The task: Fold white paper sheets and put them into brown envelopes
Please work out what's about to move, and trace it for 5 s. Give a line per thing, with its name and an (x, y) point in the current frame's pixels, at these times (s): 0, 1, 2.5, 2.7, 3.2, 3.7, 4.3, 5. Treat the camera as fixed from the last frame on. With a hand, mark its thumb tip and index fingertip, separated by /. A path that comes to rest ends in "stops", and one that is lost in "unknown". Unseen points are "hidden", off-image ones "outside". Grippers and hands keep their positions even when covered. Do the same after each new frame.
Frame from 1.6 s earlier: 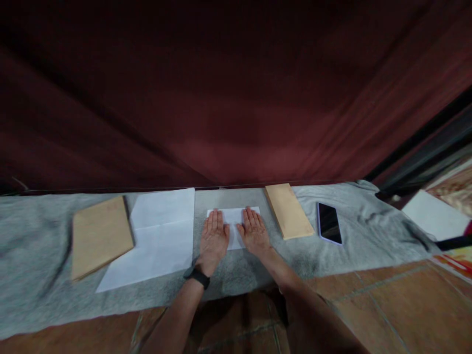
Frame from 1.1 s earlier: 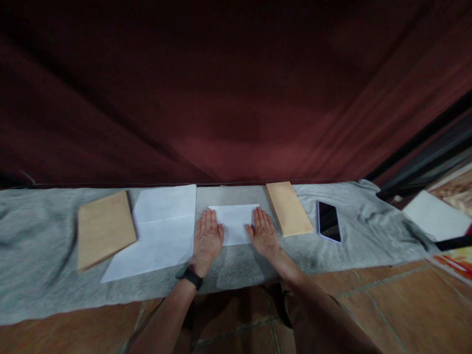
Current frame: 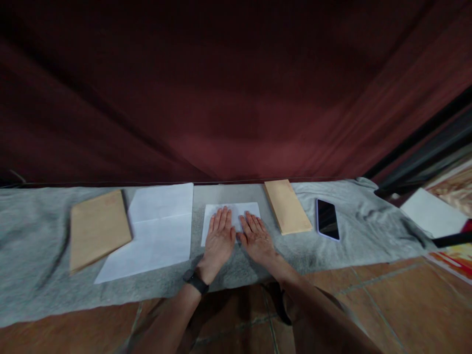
folded white paper sheet: (232, 223) (233, 222) (235, 230) (234, 232) stops
left hand: (230, 229)/(229, 212) (227, 229)/(218, 214) (213, 236)/(207, 219) (209, 240)/(204, 221) (209, 240)/(205, 221) (239, 236)/(239, 218) (227, 232)/(222, 216) (205, 236)/(204, 217)
right hand: (241, 234)/(242, 218) (258, 224)/(256, 221) (256, 223)/(255, 216) (255, 225)/(257, 212) (258, 228)/(261, 214) (233, 226)/(231, 214) (238, 232)/(241, 216) (246, 231)/(251, 215)

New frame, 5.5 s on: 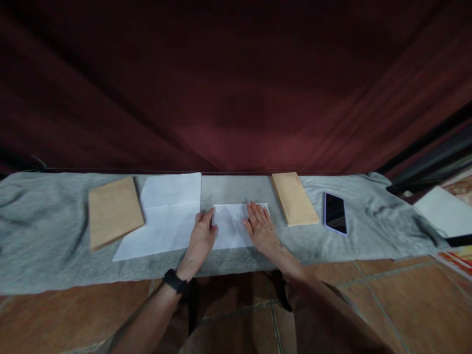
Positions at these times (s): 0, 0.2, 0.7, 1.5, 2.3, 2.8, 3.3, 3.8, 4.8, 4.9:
left hand: (212, 228)/(214, 210) (213, 226)/(216, 211) (247, 224)/(241, 209) (238, 225)/(240, 211) (256, 261)/(255, 235) (258, 281)/(263, 250) (249, 257)/(256, 253) (244, 231)/(242, 215) (233, 225)/(227, 208) (232, 226)/(225, 209)
right hand: (245, 222)/(247, 207) (241, 225)/(242, 210) (246, 224)/(243, 209) (245, 224)/(244, 210) (251, 218)/(250, 205) (255, 217)/(255, 204) (246, 232)/(240, 218) (249, 230)/(244, 216) (258, 227)/(265, 211) (260, 228)/(266, 212)

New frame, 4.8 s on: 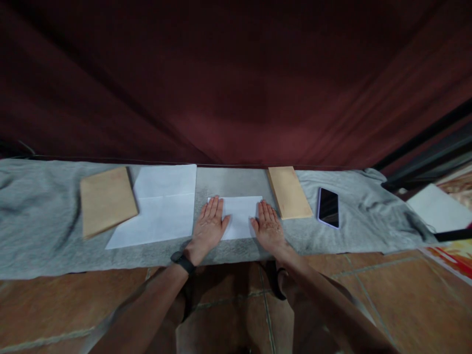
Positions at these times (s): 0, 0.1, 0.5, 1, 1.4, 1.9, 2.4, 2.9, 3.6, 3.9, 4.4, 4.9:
folded white paper sheet: (236, 217) (236, 217) (235, 217) (235, 217) (236, 217) (235, 217) (236, 217) (236, 216) (236, 218) (236, 217) (236, 217) (239, 206)
left hand: (228, 217)/(222, 200) (226, 218)/(220, 201) (233, 220)/(230, 203) (233, 224)/(233, 208) (226, 222)/(219, 206) (237, 223)/(238, 207) (247, 229)/(247, 212) (249, 233)/(250, 216) (230, 215)/(225, 201) (226, 214)/(218, 199) (225, 215)/(217, 199) (219, 203)/(210, 190)
right hand: (252, 220)/(260, 204) (254, 220)/(261, 205) (247, 225)/(248, 207) (248, 226)/(248, 210) (255, 223)/(259, 208) (255, 219)/(253, 204) (245, 216)/(244, 203) (247, 210)/(247, 198) (254, 217)/(262, 202) (258, 218)/(263, 204) (263, 215)/(264, 211) (269, 199)/(267, 206)

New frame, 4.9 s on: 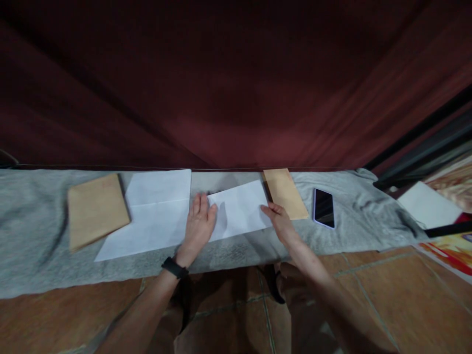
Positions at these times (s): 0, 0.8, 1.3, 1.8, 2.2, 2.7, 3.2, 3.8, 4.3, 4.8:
folded white paper sheet: (235, 210) (234, 224) (234, 229) (235, 230) (235, 231) (236, 229) (235, 229) (236, 230) (236, 227) (234, 225)
left hand: (215, 208)/(205, 195) (223, 215)/(226, 205) (248, 229)/(255, 218) (235, 214)/(236, 201) (228, 219)/(227, 203) (246, 246)/(248, 227) (248, 267)/(251, 242) (242, 267)/(253, 245) (225, 260)/(240, 245) (219, 251)/(230, 245)
right hand: (264, 202)/(263, 209) (241, 250)/(233, 246) (241, 262)/(228, 251) (245, 263)/(235, 245) (254, 263)/(243, 240) (254, 236)/(248, 220) (247, 234)/(242, 218) (256, 232)/(252, 216) (261, 233)/(253, 221) (259, 249)/(249, 243)

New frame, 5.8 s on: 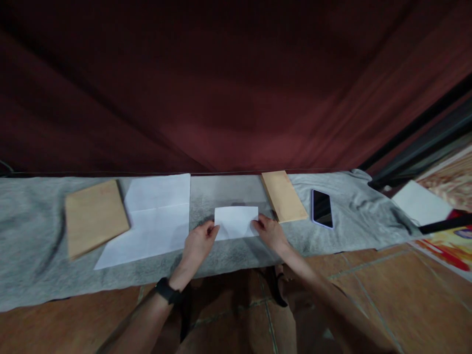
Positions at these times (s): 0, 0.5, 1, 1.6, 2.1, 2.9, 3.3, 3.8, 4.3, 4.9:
left hand: (217, 227)/(214, 237) (217, 228)/(215, 236) (217, 228)/(215, 235) (219, 226)/(215, 230) (218, 224)/(213, 227) (235, 227)/(228, 212) (230, 228)/(222, 212) (225, 229)/(220, 213) (225, 227)/(218, 212) (250, 235)/(245, 213)
right hand: (255, 223)/(255, 226) (255, 223)/(255, 225) (256, 222)/(257, 227) (246, 224)/(244, 213) (232, 233)/(235, 215) (243, 229)/(246, 212) (252, 228)/(255, 212) (229, 234)/(231, 218) (253, 223)/(255, 211) (252, 210)/(250, 211)

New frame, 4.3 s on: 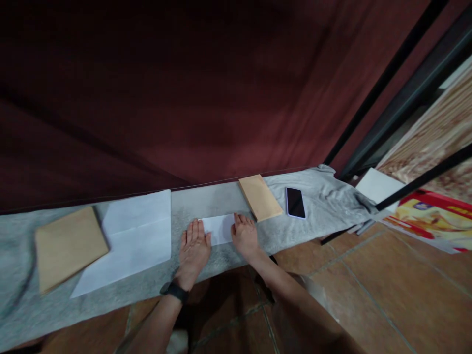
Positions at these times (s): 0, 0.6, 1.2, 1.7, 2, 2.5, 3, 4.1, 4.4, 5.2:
folded white paper sheet: (218, 230) (218, 222) (209, 222) (216, 226) (217, 230) stops
left hand: (207, 235)/(200, 222) (229, 237)/(223, 218) (202, 222)/(202, 217) (197, 230)/(195, 222) (197, 236)/(195, 225) (196, 236)/(195, 226) (220, 231)/(217, 219) (215, 236)/(204, 222) (214, 237)/(205, 222) (212, 239)/(207, 224)
right hand: (233, 226)/(235, 215) (228, 213)/(228, 215) (227, 222)/(225, 219) (229, 218)/(228, 218) (234, 218)/(233, 208) (213, 237)/(210, 225) (216, 240)/(210, 225) (231, 234)/(230, 219) (230, 230)/(230, 216) (219, 238)/(217, 224)

